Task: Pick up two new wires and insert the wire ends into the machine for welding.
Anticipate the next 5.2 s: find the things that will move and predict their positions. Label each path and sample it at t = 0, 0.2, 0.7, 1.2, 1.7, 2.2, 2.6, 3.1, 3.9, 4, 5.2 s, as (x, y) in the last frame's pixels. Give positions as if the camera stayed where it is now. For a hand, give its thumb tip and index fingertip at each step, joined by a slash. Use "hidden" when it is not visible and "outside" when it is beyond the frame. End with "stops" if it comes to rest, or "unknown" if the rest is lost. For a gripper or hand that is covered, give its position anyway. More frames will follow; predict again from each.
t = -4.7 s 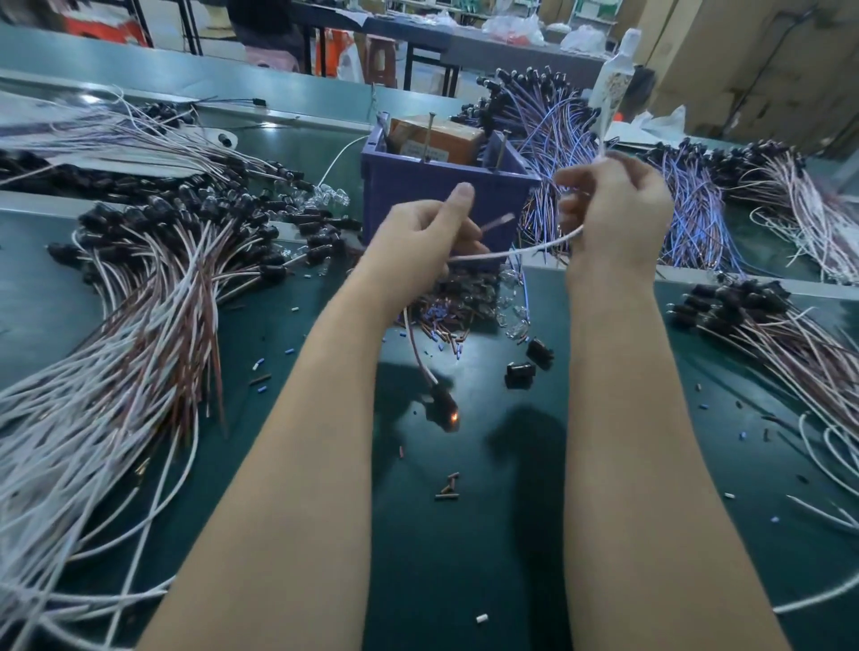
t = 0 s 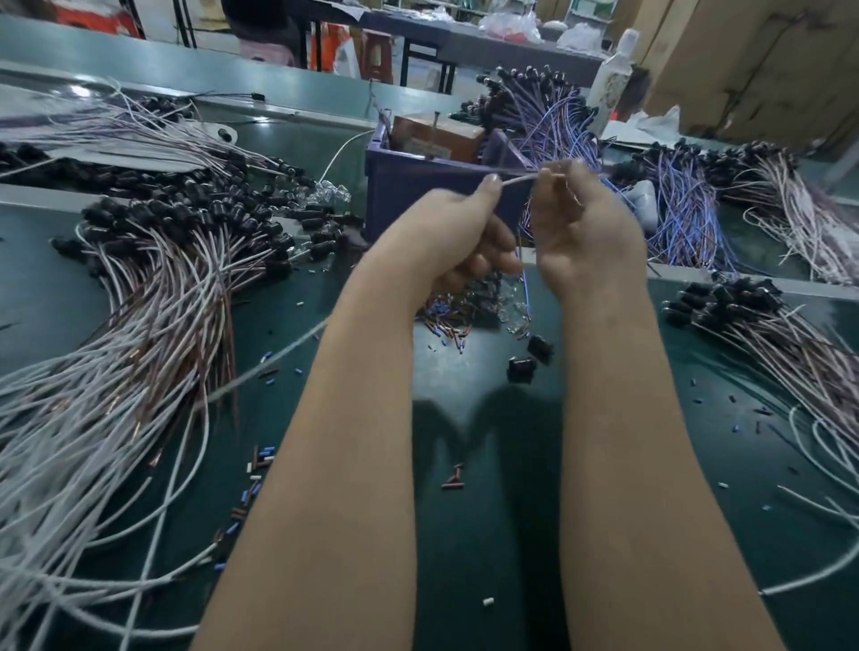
white and brown wire pair with black socket: (517, 180) (479, 184) (458, 233) (446, 221) (465, 290) (436, 333) (435, 301) (433, 307) (447, 302) stops
left hand: (495, 175)/(510, 239) (441, 161)/(471, 172) (429, 155)/(459, 185) (443, 242)/(438, 259) (426, 204)/(441, 225) (391, 181)/(397, 207) (411, 221)/(430, 239) (385, 213)/(408, 221) (422, 198)/(427, 197) stops
right hand: (563, 175)/(555, 176) (548, 203)/(541, 209) (469, 150)/(462, 161) (490, 163)/(492, 166) (456, 202)/(452, 205) (475, 208)/(470, 214) (531, 138)/(522, 140) (523, 206)/(522, 184) (525, 198)/(516, 182) (522, 202)/(516, 181) (503, 214)/(506, 173)

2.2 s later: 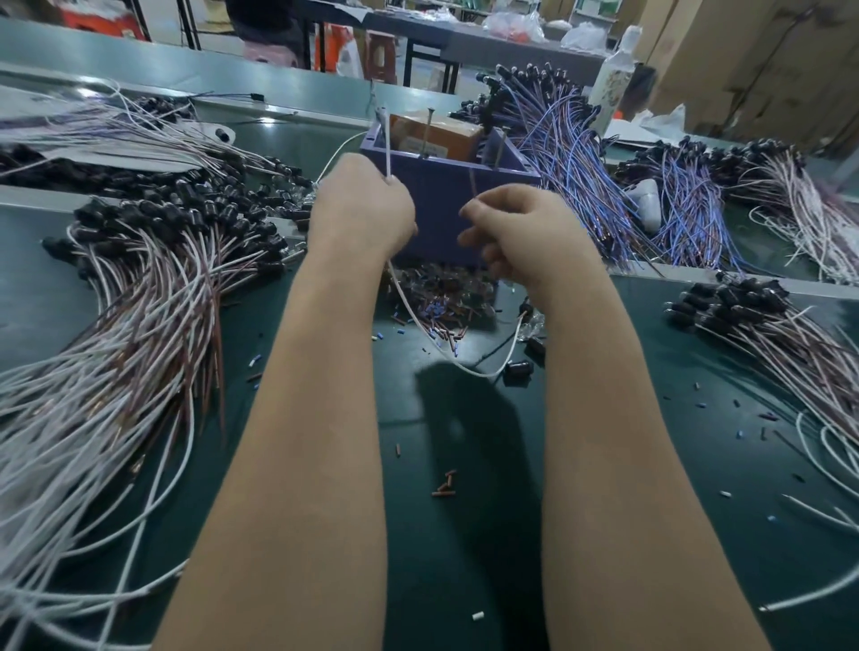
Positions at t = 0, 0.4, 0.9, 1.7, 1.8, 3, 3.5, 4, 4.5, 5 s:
white and brown wire pair with black socket: (429, 336) (428, 302) (428, 308) (441, 303) (442, 304) (436, 306) (431, 306) (431, 310) (457, 336) (436, 356)
left hand: (383, 180)/(390, 206) (404, 221)/(423, 239) (377, 213)/(400, 221) (415, 197)/(421, 196) (416, 195)/(421, 195) (412, 194)/(420, 195) (410, 190)/(423, 187) (415, 197)/(427, 187) (397, 265)/(419, 281) (391, 279)/(405, 293)
right hand: (469, 207)/(464, 214) (526, 134)/(516, 136) (520, 205)/(519, 183) (521, 197)/(513, 180) (518, 201)/(512, 179) (499, 214)/(503, 171) (499, 215)/(505, 171) (498, 213)/(509, 172) (460, 269)/(447, 271) (411, 299)/(421, 294)

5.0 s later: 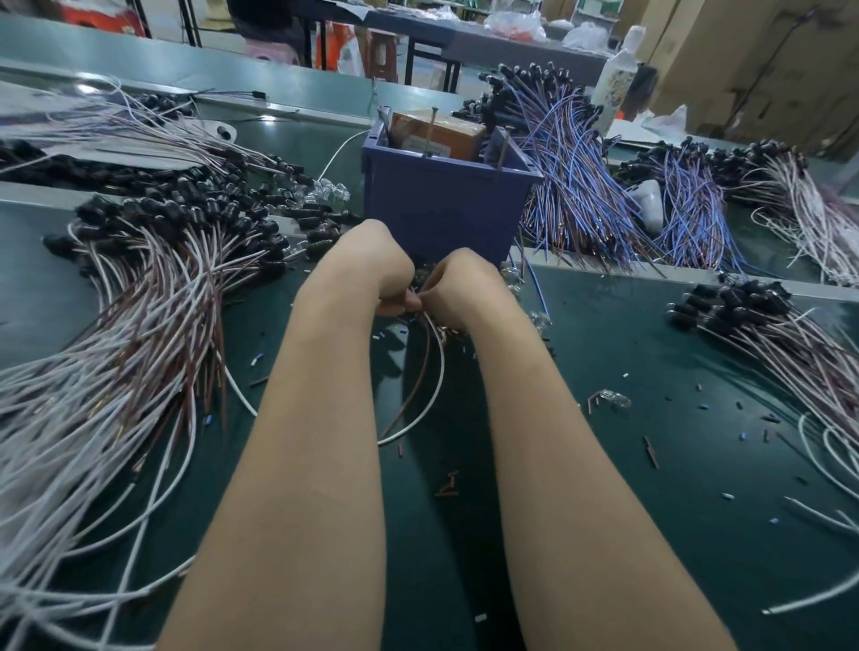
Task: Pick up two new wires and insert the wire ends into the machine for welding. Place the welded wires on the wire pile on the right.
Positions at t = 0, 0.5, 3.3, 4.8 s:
white and brown wire pair with black socket: (438, 356) (429, 356) (834, 386) hidden
left hand: (393, 278)/(407, 293) (379, 289)/(398, 298) (788, 361)/(808, 368) (391, 109)/(408, 128)
right hand: (413, 298)/(423, 294) (438, 304)/(440, 311) outside (374, 212)/(377, 206)

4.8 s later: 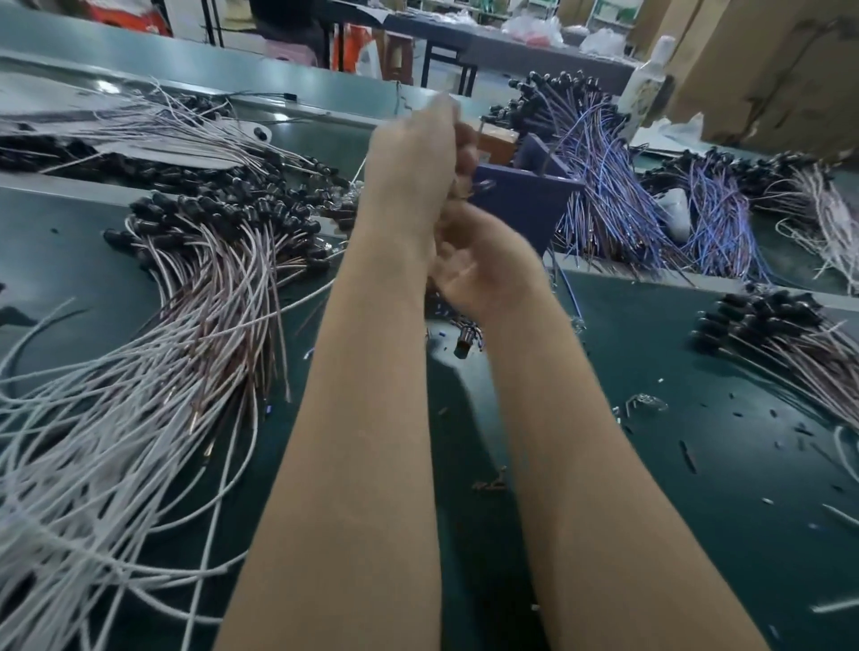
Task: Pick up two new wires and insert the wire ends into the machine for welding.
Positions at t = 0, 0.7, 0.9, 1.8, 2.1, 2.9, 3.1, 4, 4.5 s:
white and brown wire pair with black socket: (450, 204) (500, 228) (503, 271) (487, 331) (472, 378) (465, 329) (469, 337) (492, 356) (499, 364)
left hand: (453, 118)/(473, 137) (487, 172)/(512, 191) (509, 201)/(516, 232) (477, 197)/(493, 228) (486, 197)/(509, 219) (487, 228)/(495, 253) (491, 237)/(495, 262) (453, 221)/(452, 233) (464, 227)/(464, 238)
right hand: (424, 216)/(430, 210) (552, 220)/(559, 257) (547, 159)/(532, 190) (520, 282)/(516, 282) (487, 332)/(491, 330) (493, 213)/(494, 214) (497, 224)/(498, 242) (522, 223)/(532, 193) (531, 233)/(534, 195)

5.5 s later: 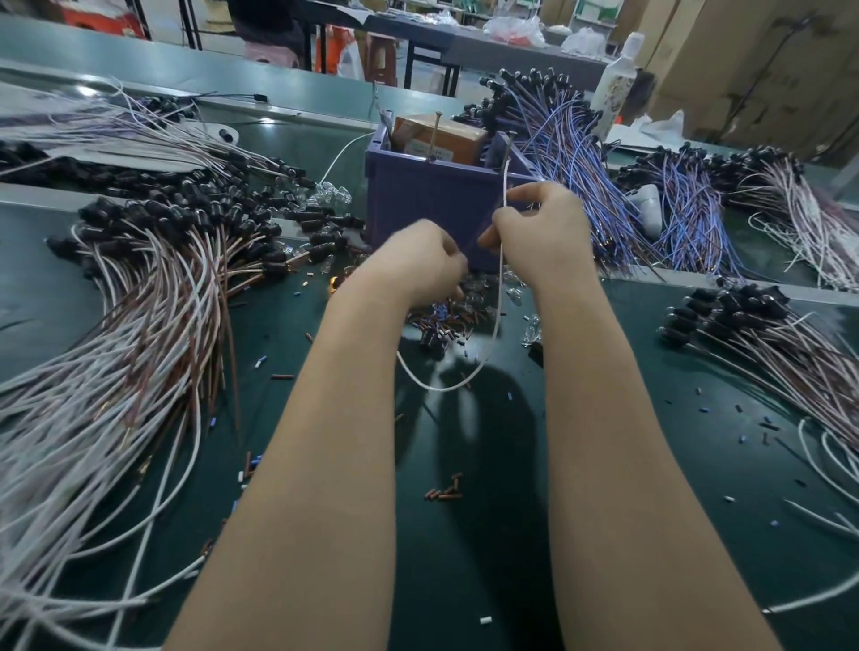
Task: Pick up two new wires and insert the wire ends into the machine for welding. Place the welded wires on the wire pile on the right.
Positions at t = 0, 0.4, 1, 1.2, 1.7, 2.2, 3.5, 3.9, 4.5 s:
white and brown wire pair with black socket: (463, 380) (552, 333) (516, 298) (482, 276) (620, 232) outside hidden hidden hidden
left hand: (457, 254)/(461, 273) (549, 330)/(514, 356) (490, 311)/(479, 324) (470, 269)/(470, 275) (618, 174)/(618, 212) outside (315, 155)/(321, 144) unknown

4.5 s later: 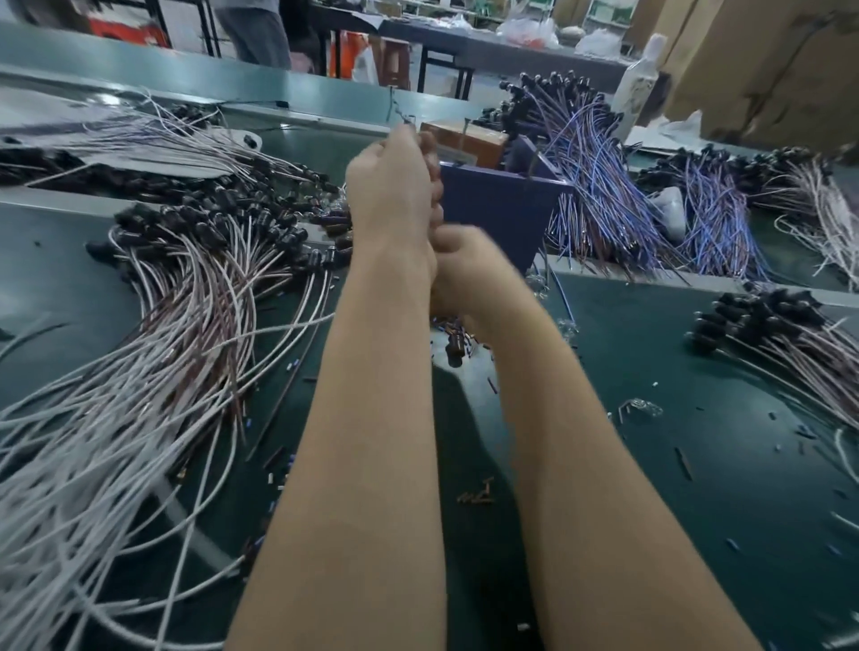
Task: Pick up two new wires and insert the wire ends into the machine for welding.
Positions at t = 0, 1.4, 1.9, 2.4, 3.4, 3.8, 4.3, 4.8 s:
white and brown wire pair with black socket: (436, 228) (532, 230) (579, 275) (514, 251) (499, 271) (539, 265) (515, 285) (509, 289)
left hand: (412, 142)/(433, 142) (553, 245)/(547, 280) (541, 320)/(525, 343) (492, 257)/(492, 288) (448, 197)/(463, 182) (501, 193)/(531, 180) (496, 235)/(499, 235) (462, 237)/(463, 223)
right hand: (413, 258)/(404, 265) (546, 201)/(527, 236) (662, 145)/(639, 148) (656, 158)/(625, 158) (562, 246)/(536, 211) (509, 188)/(493, 238) (529, 195)/(522, 199) (562, 200)/(564, 186)

